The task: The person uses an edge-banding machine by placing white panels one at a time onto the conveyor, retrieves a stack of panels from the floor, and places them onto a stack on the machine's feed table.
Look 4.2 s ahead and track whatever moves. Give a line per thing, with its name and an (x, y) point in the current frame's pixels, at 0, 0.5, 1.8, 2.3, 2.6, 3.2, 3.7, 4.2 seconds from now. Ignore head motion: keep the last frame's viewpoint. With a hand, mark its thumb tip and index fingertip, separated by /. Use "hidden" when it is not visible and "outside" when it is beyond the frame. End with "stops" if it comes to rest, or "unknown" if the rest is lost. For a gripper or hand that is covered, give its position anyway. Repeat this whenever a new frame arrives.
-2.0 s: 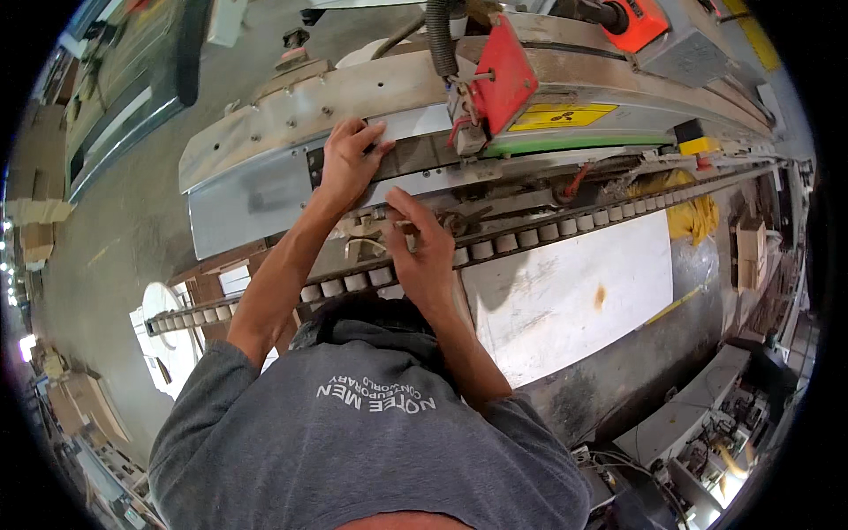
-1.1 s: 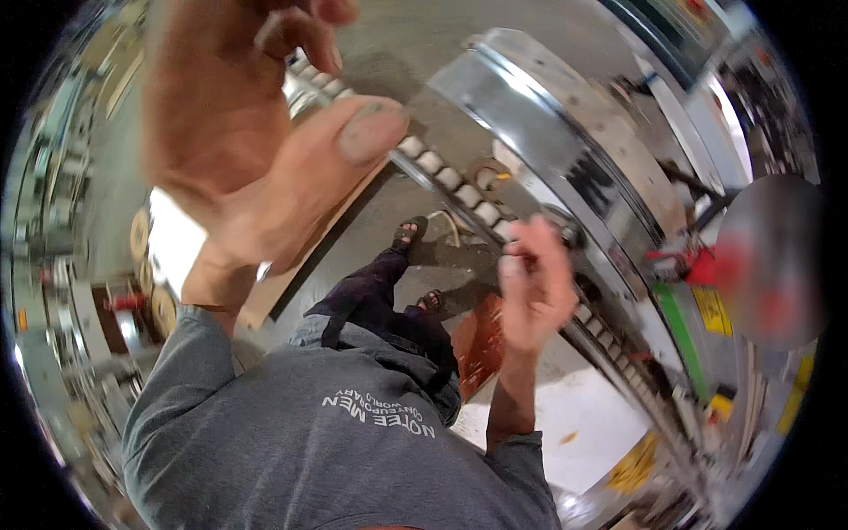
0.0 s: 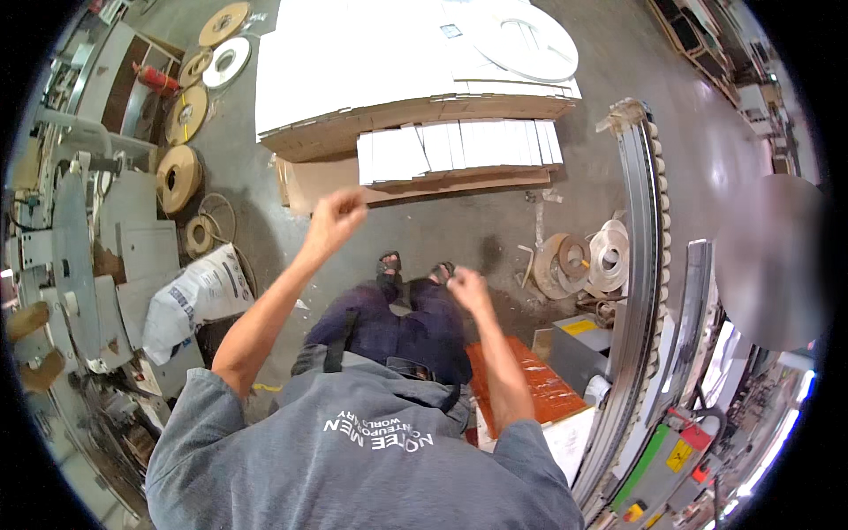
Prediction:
stack of white panels: (392, 155) (392, 155) (392, 155) (392, 155) (378, 166) (378, 157) stops
left hand: (360, 210)/(363, 197) (340, 314)/(339, 313) (363, 194)/(360, 182) (371, 192)/(371, 188) (368, 192)/(367, 187) (362, 192)/(360, 183) stops
right hand: (448, 279)/(453, 269) (426, 322)/(430, 322) (394, 197)/(396, 187) (384, 193)/(399, 182) (379, 195)/(394, 184) (387, 197)/(400, 186) stops

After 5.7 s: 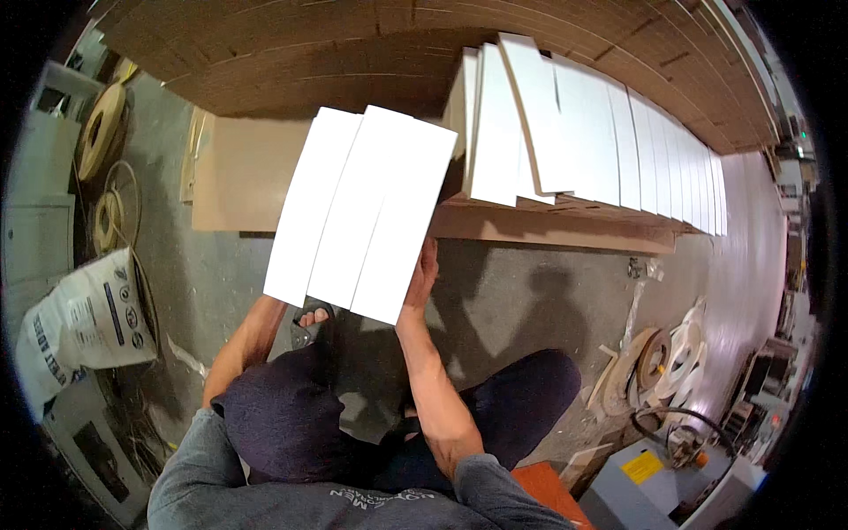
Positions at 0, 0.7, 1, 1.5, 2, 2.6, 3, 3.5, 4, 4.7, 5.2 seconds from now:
stack of white panels: (360, 212) (372, 216) (371, 213) (365, 240) (366, 234) (356, 251) (310, 334) hidden hidden hidden hidden
left hand: (317, 211)/(319, 204) (326, 221)/(326, 212) (331, 205)/(346, 206) (323, 223)/(342, 226) (332, 234)/(343, 233) (319, 242)/(325, 251) unknown
right hand: (412, 238)/(406, 222) (420, 246)/(401, 245) (430, 245)/(409, 245) (422, 252)/(403, 252) (424, 248)/(404, 247) (421, 265)/(399, 261) (386, 326)/(365, 324) (396, 517)/(341, 471) unknown

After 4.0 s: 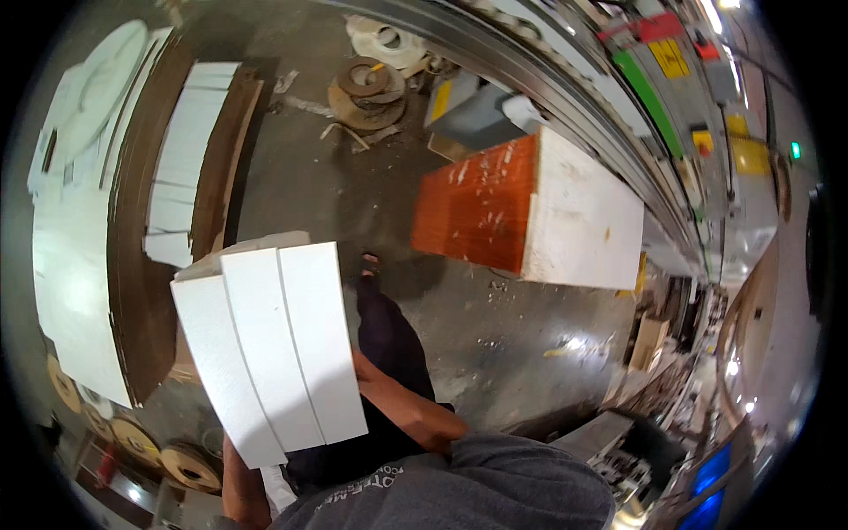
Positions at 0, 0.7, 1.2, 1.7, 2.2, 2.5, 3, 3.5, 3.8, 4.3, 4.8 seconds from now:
stack of white panels: (274, 347) (529, 263) (549, 234) (556, 230) (546, 230) (559, 236) (562, 234) (598, 227) (596, 230) (592, 238) (583, 230)
right hand: (316, 283)/(286, 292) (562, 269)/(531, 261) (572, 261)/(558, 242) (602, 232)/(573, 228) (586, 239)/(565, 244) (582, 243)/(576, 247) (579, 252)/(565, 241) (609, 245)/(598, 238) (612, 250)/(602, 244) (565, 268)/(560, 267) (548, 246)/(548, 246)

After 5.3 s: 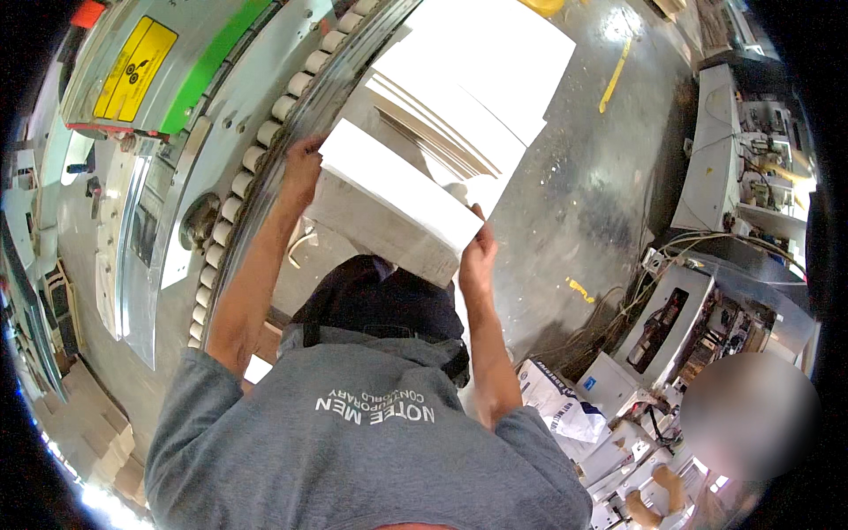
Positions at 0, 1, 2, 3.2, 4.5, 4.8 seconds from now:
narrow white panel: (400, 182) (400, 184) (396, 184) (146, 235) (154, 171) (165, 149)
left hand: (330, 152)/(335, 141) (355, 100)/(360, 104) (306, 82)/(319, 70) (155, 265)/(135, 251) (155, 207)/(148, 201) (172, 158)/(166, 156)
right hand: (460, 234)/(473, 206) (469, 206)/(469, 186) (439, 233)/(463, 190) (168, 279)/(163, 247) (166, 174)/(171, 176) (178, 216)/(169, 191)

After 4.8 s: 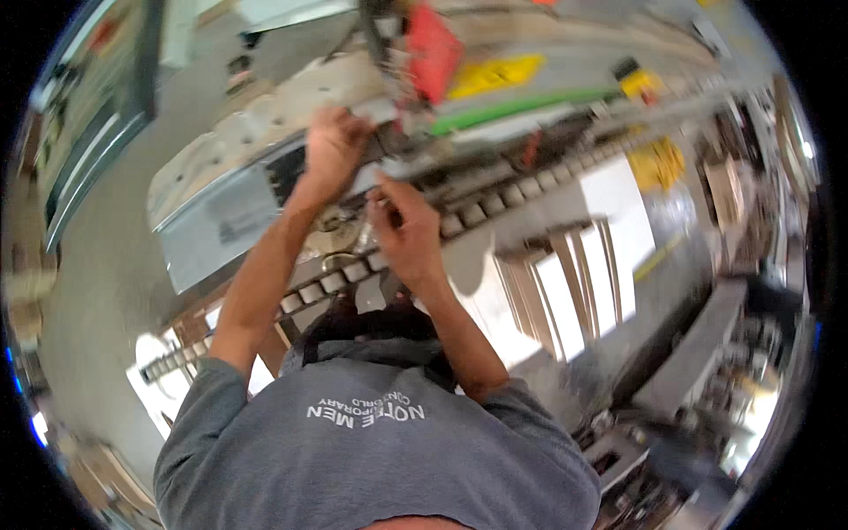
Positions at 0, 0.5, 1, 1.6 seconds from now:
narrow white panel: hidden (557, 291) (538, 289) (317, 213)
left hand: (371, 131)/(365, 123) (343, 199)/(346, 185) (369, 255)/(380, 228) (288, 247)/(282, 214)
right hand: (381, 201)/(388, 172) (544, 308)/(559, 289) (538, 312)/(543, 288) (325, 265)/(306, 237)

